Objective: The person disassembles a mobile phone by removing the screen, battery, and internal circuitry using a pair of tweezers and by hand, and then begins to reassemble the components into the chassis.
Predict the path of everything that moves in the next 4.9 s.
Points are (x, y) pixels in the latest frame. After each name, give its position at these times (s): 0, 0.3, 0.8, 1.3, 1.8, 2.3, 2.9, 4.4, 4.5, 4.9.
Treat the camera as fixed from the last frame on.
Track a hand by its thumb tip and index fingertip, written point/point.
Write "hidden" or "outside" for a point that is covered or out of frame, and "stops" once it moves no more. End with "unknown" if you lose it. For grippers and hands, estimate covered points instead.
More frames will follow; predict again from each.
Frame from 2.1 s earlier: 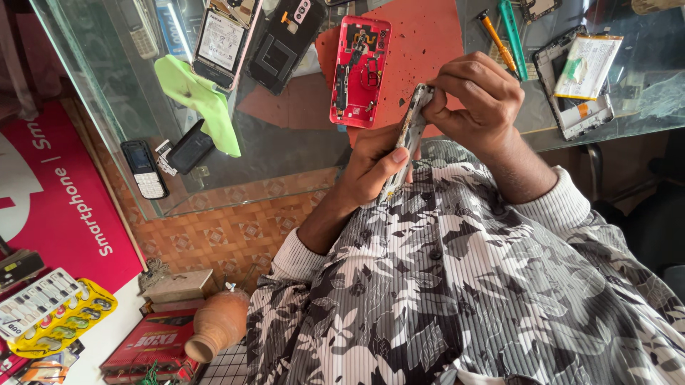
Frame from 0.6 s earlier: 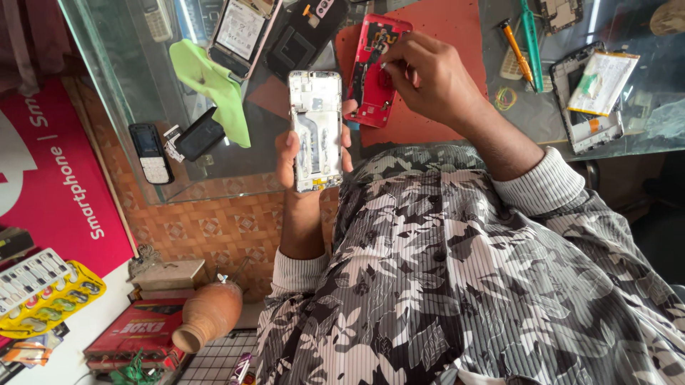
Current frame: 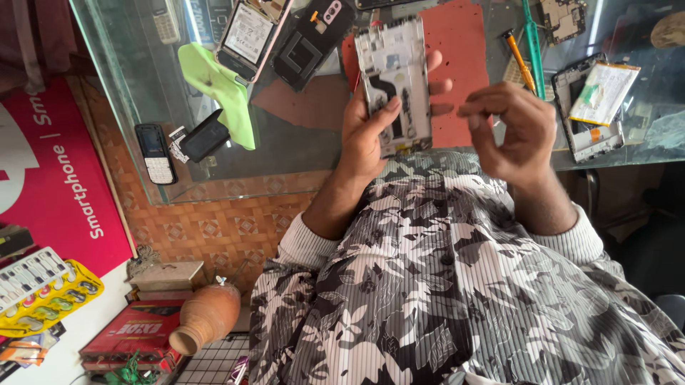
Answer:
silver phone chassis with screen: (394, 88) (415, 76) (417, 75) (418, 72) (425, 70) (429, 71) (428, 61) (383, 98) (380, 99) (380, 103)
left hand: (394, 101)/(406, 63) (420, 86)/(432, 47) (417, 79)/(432, 41) (413, 79)/(435, 39) (436, 130)/(432, 41) (401, 128)/(440, 41) (408, 92)/(430, 51) (385, 142)/(385, 44) (376, 143)/(384, 44) (362, 147)/(388, 50)
right hand: (475, 111)/(466, 110) (451, 140)/(456, 131) (453, 134)/(466, 122) (466, 120)/(463, 120) (482, 108)/(479, 108) (482, 134)/(480, 129) (463, 111)/(468, 102) unknown

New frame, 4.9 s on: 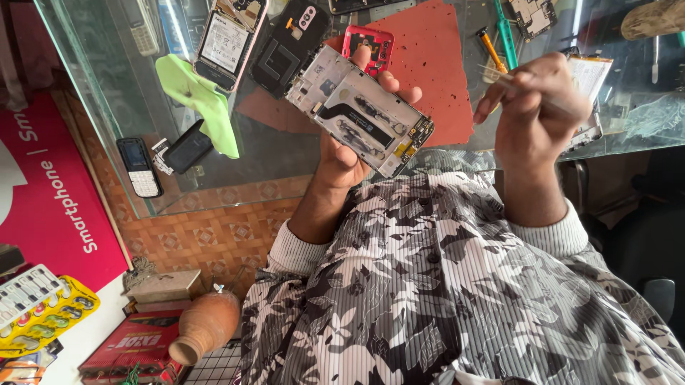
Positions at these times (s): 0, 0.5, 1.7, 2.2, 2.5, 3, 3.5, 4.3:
silver phone chassis with screen: (359, 110) (363, 116) (376, 134) (375, 136) (379, 140) (377, 144) (361, 142) (381, 150)
silver metal tweezers: (530, 91) (536, 150) (538, 152) (548, 165) (550, 143) (530, 131) (590, 131) (543, 80)
small dark circuit board: (422, 130) (427, 132) (443, 138) (442, 143) (447, 144) (446, 148) (433, 117) (456, 103)
left hand: (341, 155)/(365, 56) (349, 161)/(370, 58) (380, 182)/(375, 73) (373, 187)/(376, 74) (384, 193)/(380, 81) (388, 197)/(376, 84) (398, 186)/(352, 90) (424, 178)/(371, 121)
right hand: (529, 99)/(518, 84) (482, 148)/(492, 128) (503, 160)/(513, 138) (501, 159)/(514, 143) (512, 152)/(520, 132) (510, 144)/(505, 135) (534, 119)/(520, 116) (473, 108)/(479, 116)

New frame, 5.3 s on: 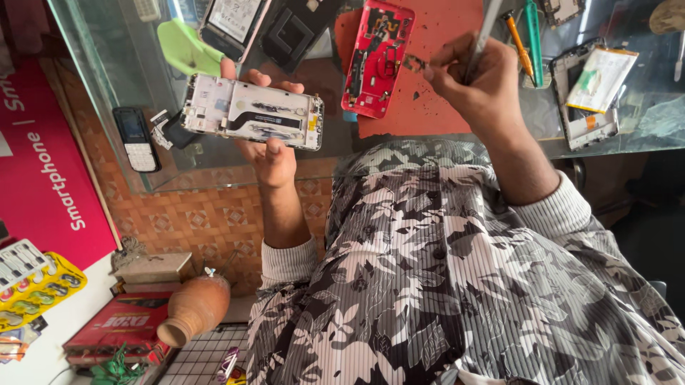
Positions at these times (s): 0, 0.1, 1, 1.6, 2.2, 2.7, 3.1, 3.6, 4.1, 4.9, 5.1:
silver phone chassis with screen: (254, 110) (258, 115) (275, 111) (279, 110) (310, 109) (369, 112) (369, 103) (372, 80) (380, 77) (367, 72) (367, 72)
silver metal tweezers: (484, 32) (473, 25) (413, 15) (377, 84) (470, 44) (579, 94) (530, 84) (482, 74) stops
grimy squeeze bottle with nozzle: (668, 16) (668, 16) (668, 16) (668, 16) (668, 16) (668, 16) (668, 16) (668, 16) (681, 37) (532, 148) (530, 145)
small dark circuit board: (414, 63) (414, 44) hidden hidden hidden hidden hidden hidden hidden hidden hidden
left hand: (275, 147)/(227, 63) (279, 149)/(231, 68) (300, 140)/(256, 65) (303, 137)/(261, 62) (319, 128)/(305, 50) (380, 146)/(373, 37) (375, 129)/(369, 30) (334, 70)/(391, 54) (329, 82)/(404, 58) (330, 100)/(385, 49) (331, 104)/(390, 56)
right hand: (430, 69)/(437, 62) (426, 49)/(433, 43) (419, 24)/(410, 20) (377, 95)/(392, 97) (470, 81)/(455, 69) (548, 104)/(578, 77) (497, 85)/(513, 73) (631, 36)/(665, 46) (668, 33)/outside (489, 163)/(525, 129) (486, 160)/(520, 131)

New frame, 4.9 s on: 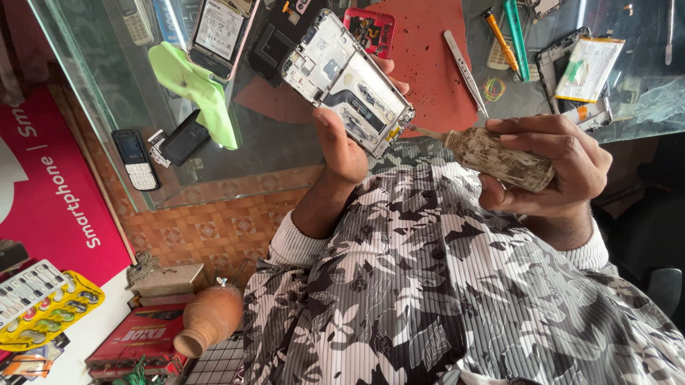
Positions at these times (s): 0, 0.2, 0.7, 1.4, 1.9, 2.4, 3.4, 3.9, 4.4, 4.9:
silver phone chassis with screen: (348, 83) (348, 83) (350, 83) (343, 82) (348, 83) (346, 82) (346, 82) (364, 102) (378, 130) (378, 156)
silver metal tweezers: (466, 73) (466, 73) (466, 73) (466, 73) (466, 73) (466, 73) (466, 73) (511, 112) (584, 174) (561, 181)
grimy squeeze bottle with nozzle: (501, 158) (497, 157) (501, 160) (515, 156) outside outside outside stops
left hand: (312, 114)/(365, 59) (314, 118)/(371, 65) (317, 117)/(372, 66) (298, 99)/(361, 59) (300, 98)/(366, 58) (287, 89)/(354, 51) (291, 87)/(349, 42) (388, 152)/(363, 43) (401, 193)/(367, 60) (407, 222)/(386, 96)
right hand: (474, 167)/(508, 132) (471, 164)/(503, 134) (471, 171)/(506, 140) (479, 169)/(519, 133) (591, 110)/(625, 90) outside unknown

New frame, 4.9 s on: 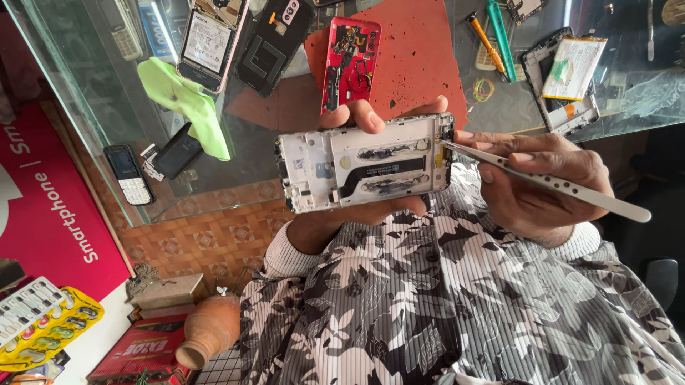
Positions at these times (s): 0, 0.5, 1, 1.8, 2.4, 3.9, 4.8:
silver phone chassis with screen: (364, 163) (368, 170) (370, 175) (367, 150) (362, 134) (357, 136) (356, 139)
silver metal tweezers: (546, 181) (521, 185) (503, 182) (555, 192) (560, 190) (557, 188) (563, 165)
left hand: (396, 228)/(369, 104) (377, 237)/(367, 139) (287, 198)/(342, 133) (383, 210)/(357, 79) (359, 202)/(364, 69) (368, 215)/(368, 75) (365, 220)/(368, 76)
right hand: (492, 158)/(524, 148) (478, 157)/(506, 147) (468, 159)/(493, 157) (508, 165)/(543, 163) (502, 176)/(530, 163) (495, 171)/(516, 164) (508, 159)/(527, 156)

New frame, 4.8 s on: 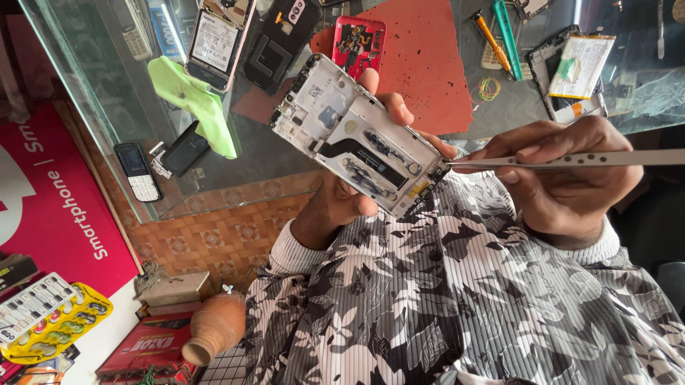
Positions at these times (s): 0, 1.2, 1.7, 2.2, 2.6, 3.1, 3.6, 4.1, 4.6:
silver phone chassis with screen: (360, 135) (356, 123) (290, 95) (304, 74) (352, 91) (414, 97) (425, 102) (399, 82) (379, 89)
silver metal tweezers: (567, 160) hidden (403, 49) (430, 38) (472, 26) (500, 54) stops
left hand: (369, 216)/(373, 73) (361, 193)/(357, 67) (332, 125)/(277, 60) (347, 109)/(300, 45) (303, 110)/(364, 56) (364, 101)/(443, 86) (388, 121)/(431, 92) (361, 93)/(426, 79) (330, 94)/(422, 80)
right hand: (512, 156)/(532, 153) (503, 139)/(520, 124) (429, 39)/(441, 33) (450, 39)/(459, 39) (467, 61)/(486, 55) (490, 69)/(508, 58) (423, 117)/(424, 110) (430, 124)/(435, 126) (473, 173)/(483, 154)

